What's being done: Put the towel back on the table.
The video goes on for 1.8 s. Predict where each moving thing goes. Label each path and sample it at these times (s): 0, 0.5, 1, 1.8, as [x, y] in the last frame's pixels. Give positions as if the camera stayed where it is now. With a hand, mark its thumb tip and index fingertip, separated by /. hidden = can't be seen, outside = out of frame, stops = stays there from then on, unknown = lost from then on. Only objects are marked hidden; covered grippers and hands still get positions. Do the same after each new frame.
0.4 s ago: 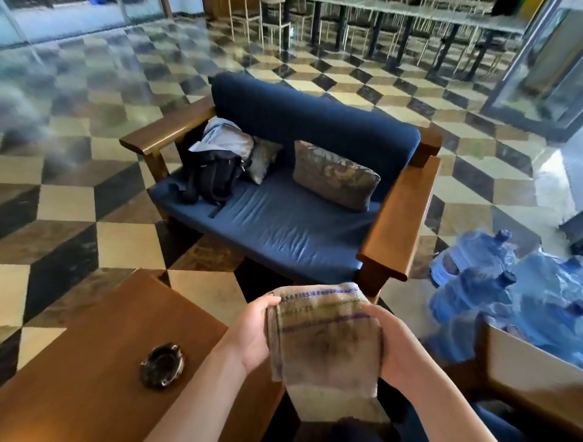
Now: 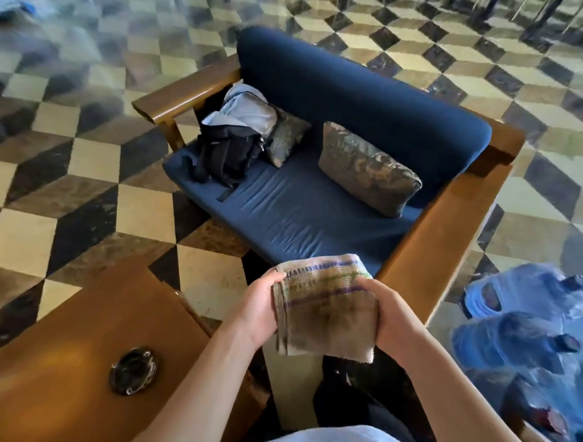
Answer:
folded beige striped towel: [324, 307] [257, 239] [133, 208] [85, 261]
left hand: [285, 276]/[302, 272] [221, 236]/[223, 227] [96, 213]/[100, 205] [99, 273]/[96, 275]
right hand: [353, 277]/[338, 285] [267, 206]/[260, 220] [128, 182]/[137, 192] [79, 247]/[77, 249]

